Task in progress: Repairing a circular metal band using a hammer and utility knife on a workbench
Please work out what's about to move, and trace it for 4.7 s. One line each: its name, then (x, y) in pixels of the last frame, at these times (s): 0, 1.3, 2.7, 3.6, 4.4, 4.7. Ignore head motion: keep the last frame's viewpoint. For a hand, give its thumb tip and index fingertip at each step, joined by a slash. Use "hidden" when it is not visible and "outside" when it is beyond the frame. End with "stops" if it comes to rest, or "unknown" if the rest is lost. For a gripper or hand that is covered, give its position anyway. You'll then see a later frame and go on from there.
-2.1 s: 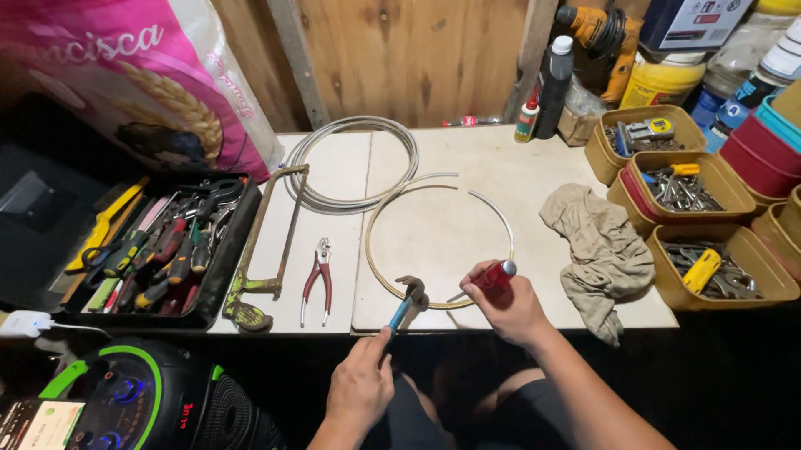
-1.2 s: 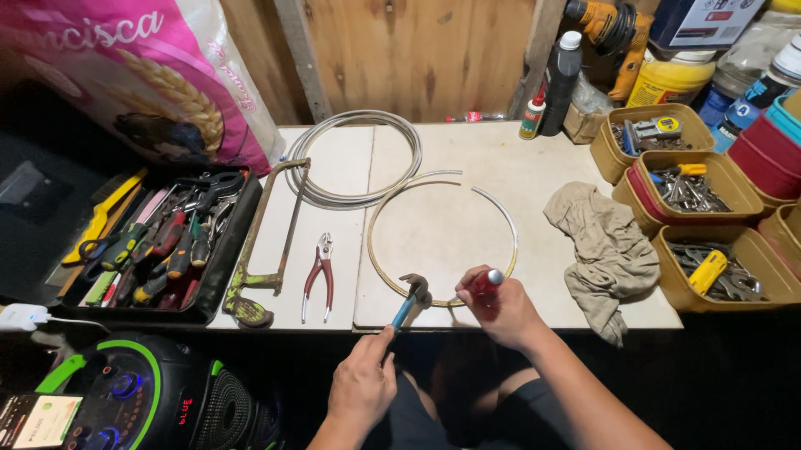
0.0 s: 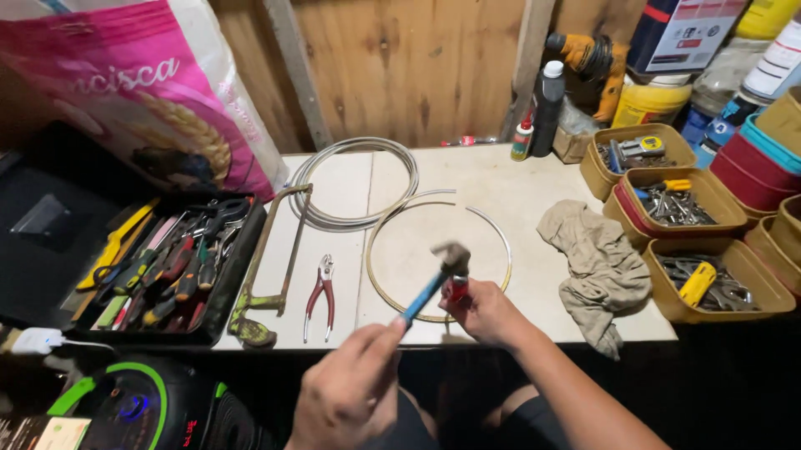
claw hammer with blue handle: (424, 294) (386, 315) (387, 323) (428, 285) (427, 285) (397, 287)
red-handled screwdriver: (456, 292) (469, 290) (477, 290) (452, 285) (453, 284) (468, 276)
left hand: (387, 358)/(403, 320) (377, 361)/(372, 332) (378, 369)/(376, 340) (385, 345)/(405, 308) (391, 343)/(405, 300) (381, 334)/(382, 298)

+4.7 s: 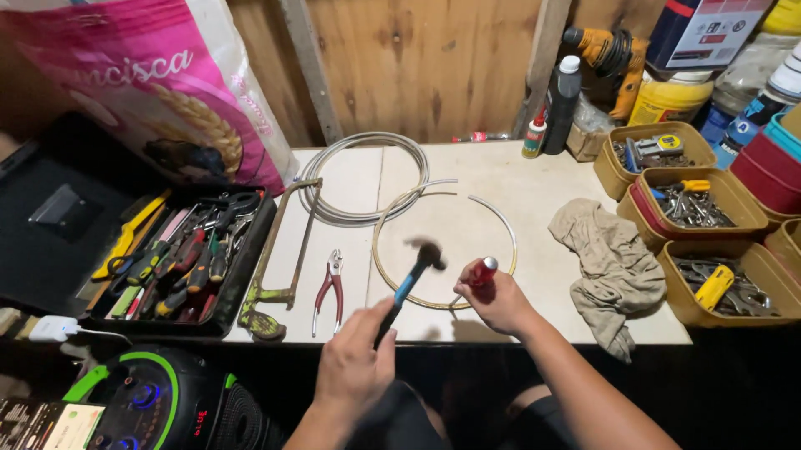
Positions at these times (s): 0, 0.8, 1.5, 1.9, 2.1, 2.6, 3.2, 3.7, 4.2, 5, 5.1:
claw hammer with blue handle: (407, 286) (404, 314) (404, 312) (418, 260) (435, 285) (441, 286) (409, 263) (405, 276) (400, 313) stops
red-handled screwdriver: (477, 276) (483, 288) (476, 289) (465, 286) (466, 288) (467, 285) (462, 285) (472, 280) (497, 278) (492, 284) (490, 284)
left hand: (390, 334)/(391, 297) (390, 357)/(393, 326) (390, 356)/(392, 325) (394, 328)/(391, 298) (404, 347)/(416, 306) (400, 349)/(418, 301) (382, 321)/(387, 285) (394, 327)/(390, 291) (387, 357)/(388, 327) stops
right hand: (457, 287)/(462, 286) (460, 295)/(464, 293) (456, 297)/(462, 297) (449, 296)/(457, 296) (449, 298)/(457, 302) (449, 292)/(459, 300) (448, 292)/(453, 289) (458, 291)/(462, 290) (470, 284)/(478, 281) (466, 289)/(471, 286) (465, 289)/(469, 286)

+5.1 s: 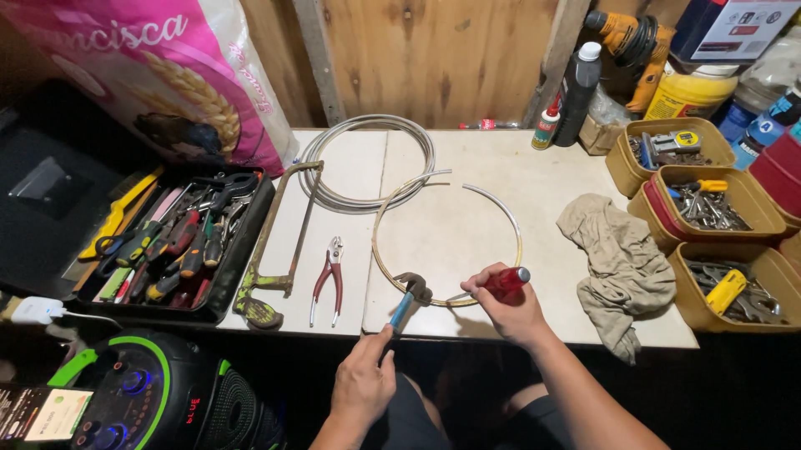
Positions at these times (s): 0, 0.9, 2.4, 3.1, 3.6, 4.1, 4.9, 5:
claw hammer with blue handle: (402, 309) (401, 307) (444, 276) (421, 271) (392, 307) (391, 307) (389, 306) (387, 294)
red-handled screwdriver: (501, 283) (470, 281) (455, 280) (457, 271) (500, 275) (501, 276) (457, 277) (453, 276)
left hand: (389, 355)/(390, 325) (388, 351)/(388, 320) (405, 347)/(425, 299) (397, 333)/(400, 294) (381, 350)/(378, 321) (380, 349)/(378, 321) (376, 346)/(374, 317) (374, 339)/(372, 308)
right hand: (474, 286)/(478, 284) (449, 290)/(455, 291) (442, 291)/(449, 299) (443, 287)/(450, 287) (472, 281)/(480, 278) (473, 280)/(480, 276) (440, 287)/(446, 289) (436, 287)/(444, 286)

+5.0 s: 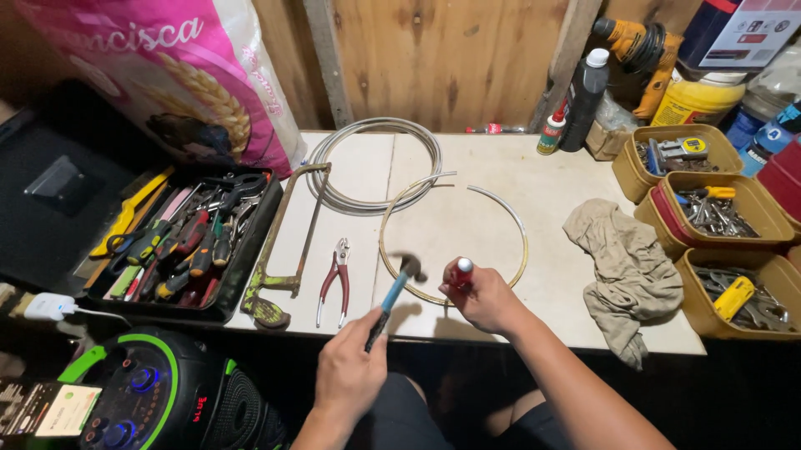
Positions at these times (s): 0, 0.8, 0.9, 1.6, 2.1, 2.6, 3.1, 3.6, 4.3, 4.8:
claw hammer with blue handle: (394, 292) (438, 285) (440, 284) (421, 247) (398, 276) (393, 305) (393, 306) (391, 294) (428, 261) (409, 273)
red-handled screwdriver: (459, 276) (457, 277) (458, 279) (458, 275) (465, 275) (518, 271) (494, 272) (452, 281) (452, 274) (460, 268)
left hand: (381, 338)/(379, 307) (396, 355)/(410, 314) (397, 349)/(418, 308) (395, 327)/(393, 295) (389, 333)/(382, 298) (381, 347)/(380, 318) (381, 347)/(381, 319) (378, 337)/(377, 305) (391, 338)/(394, 307) (390, 334)/(388, 298)
right hand: (443, 287)/(451, 286) (444, 287)/(454, 295) (444, 287)/(454, 296) (443, 288)/(451, 285) (450, 286)/(456, 286) (483, 272)/(494, 270) (469, 277)/(474, 273) (438, 289)/(445, 288) (437, 286)/(446, 283) (445, 283)/(452, 281)

